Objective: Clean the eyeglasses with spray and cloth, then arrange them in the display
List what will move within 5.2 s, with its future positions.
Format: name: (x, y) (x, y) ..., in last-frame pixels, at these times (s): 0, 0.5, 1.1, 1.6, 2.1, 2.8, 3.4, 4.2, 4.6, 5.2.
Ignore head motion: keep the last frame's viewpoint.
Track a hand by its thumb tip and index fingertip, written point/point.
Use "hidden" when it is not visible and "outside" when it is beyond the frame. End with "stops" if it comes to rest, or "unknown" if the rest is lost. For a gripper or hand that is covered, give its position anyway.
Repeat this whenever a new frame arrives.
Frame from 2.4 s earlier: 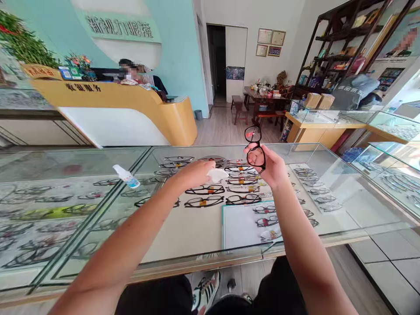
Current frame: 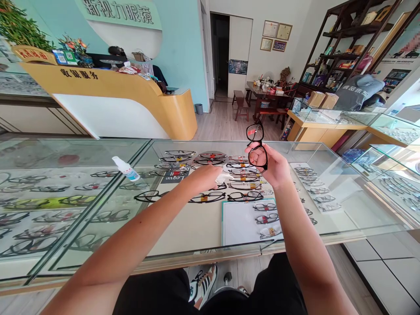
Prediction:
black-framed eyeglasses: (257, 144) (257, 144) (254, 146) (245, 153) (249, 149) (252, 149) (250, 148) (230, 161) stops
beige cleaning cloth: (222, 179) (222, 178) (205, 150) (209, 152) (212, 167) (217, 169) (212, 156) (216, 152) (217, 152) (231, 150)
left hand: (213, 187)/(217, 181) (213, 188)/(216, 181) (210, 148)/(208, 145) (213, 144)/(216, 141) (225, 162)/(222, 156) (219, 161)/(222, 162) (214, 140)/(208, 144) (217, 135)/(221, 147) (229, 146)/(216, 149) (231, 148)/(231, 151)
right hand: (262, 144)/(252, 148) (262, 144)/(251, 148) (259, 145)/(248, 150) (250, 150)/(237, 159) (256, 150)/(242, 153) (259, 147)/(246, 152) (255, 149)/(242, 154) (232, 160)/(222, 169) (233, 160)/(228, 171) (236, 157)/(230, 169)

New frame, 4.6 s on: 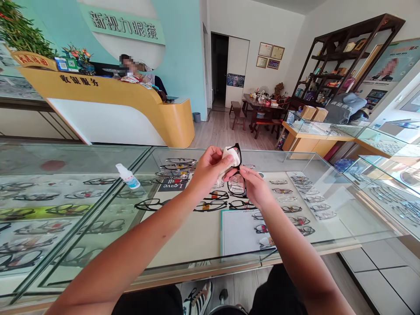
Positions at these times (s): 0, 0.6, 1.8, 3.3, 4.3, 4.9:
beige cleaning cloth: (228, 161) (240, 160) (234, 161) stops
left hand: (236, 155)/(222, 158) (237, 158)/(236, 160) (233, 154)/(231, 160) (244, 170)/(234, 166) (236, 170)/(233, 167) (233, 153)/(231, 165)

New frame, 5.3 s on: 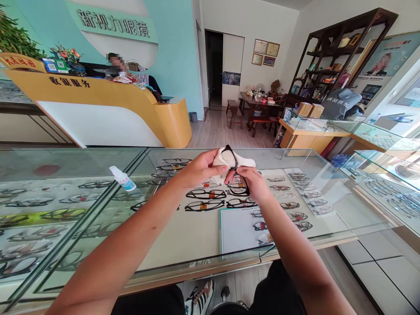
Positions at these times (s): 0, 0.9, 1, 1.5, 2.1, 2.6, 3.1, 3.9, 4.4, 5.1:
black-framed eyeglasses: (235, 170) (235, 171) (233, 172) (232, 169) (224, 131) (211, 125) (213, 125) (211, 127) (217, 125) (207, 127)
beige cleaning cloth: (231, 162) (231, 164) (231, 164) (228, 157) (212, 158) (206, 151) (210, 148) (209, 151) (211, 153) (202, 152)
left hand: (232, 172)/(229, 166) (235, 171)/(231, 168) (237, 169)/(230, 166) (223, 146)/(225, 152) (215, 139)/(226, 145) (215, 135)/(212, 152) (223, 145)/(221, 137) (204, 136)/(211, 149) (218, 148)/(220, 149) (205, 133)/(210, 138)
right hand: (235, 169)/(229, 183) (235, 172)/(229, 184) (233, 172)/(227, 183) (234, 168)/(225, 179) (228, 128)/(211, 134) (212, 126)/(196, 130) (217, 122)/(199, 129) (216, 122)/(199, 131) (224, 118)/(207, 126) (208, 124)/(189, 134)

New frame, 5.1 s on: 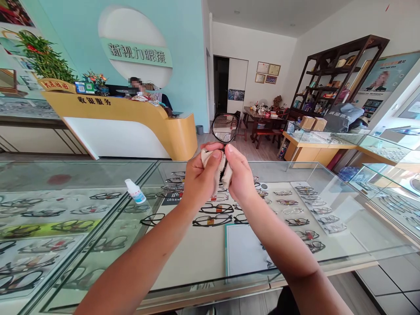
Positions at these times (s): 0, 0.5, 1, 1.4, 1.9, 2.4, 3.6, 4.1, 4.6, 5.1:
black-framed eyeglasses: (224, 145) (229, 143) (224, 145) (223, 146) (227, 146) (228, 144) (250, 134) (264, 131) (263, 133) (258, 139)
beige cleaning cloth: (217, 168) (223, 166) (219, 170) (221, 170) (225, 169) (224, 167) hidden (236, 156) (258, 257) (256, 259)
left hand: (221, 151)/(223, 154) (219, 152)/(220, 170) (223, 152)/(222, 166) (231, 160)/(223, 168) (238, 166)/(230, 168) (224, 153)/(222, 169) unknown
right hand: (225, 144)/(207, 151) (232, 139)/(216, 145) (226, 143)/(210, 149) (227, 144)/(211, 151) (231, 139)/(217, 150) (233, 138)/(218, 144) (250, 132)/(237, 135) (261, 131)/(246, 131) (268, 128)/(249, 141) (265, 135)/(247, 155)

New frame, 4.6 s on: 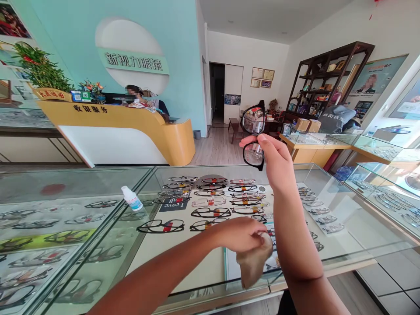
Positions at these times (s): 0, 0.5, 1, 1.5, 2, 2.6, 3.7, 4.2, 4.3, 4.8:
black-framed eyeglasses: (254, 137) (249, 144) (231, 167) (210, 142) (203, 138) (212, 136) (217, 141) (207, 134) stops
left hand: (259, 242)/(258, 247) (256, 243)/(257, 236) (227, 184)/(208, 135) (196, 154)/(164, 122) (201, 153)/(162, 124) (203, 154)/(169, 124) (214, 162)/(176, 132) (199, 151)/(169, 122) stops
right hand: (258, 133)/(241, 145) (255, 140)/(239, 159) (233, 160)/(231, 191) (243, 151)/(245, 130) (219, 153)/(238, 122) (225, 150)/(247, 126) (224, 153)/(243, 132) (227, 152)/(241, 128) (228, 151)/(239, 129) (228, 151)/(237, 129)

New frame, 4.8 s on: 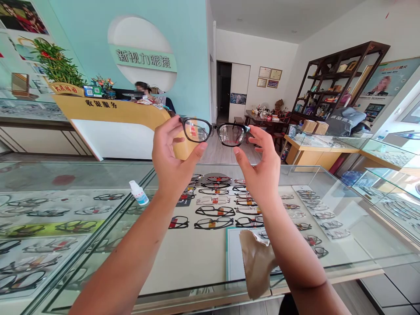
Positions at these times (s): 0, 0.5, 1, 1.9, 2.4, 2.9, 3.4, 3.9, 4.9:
black-framed eyeglasses: (215, 132) (215, 133) (216, 134) (227, 142) (225, 140) (221, 136) (219, 137) (217, 136) (226, 141)
left hand: (210, 147)/(181, 118) (211, 147)/(182, 120) (211, 147)/(181, 121) (223, 158)/(193, 136) (219, 155)/(192, 132) (212, 149)/(190, 125) (212, 149)/(190, 124) (209, 148)/(186, 124) (219, 155)/(191, 132)
right hand: (238, 150)/(248, 128) (237, 151)/(248, 128) (237, 152)/(248, 128) (235, 150)/(252, 134) (236, 152)/(252, 133) (235, 153)/(249, 134) (237, 151)/(248, 134) (236, 153)/(245, 133) (244, 142)/(251, 138)

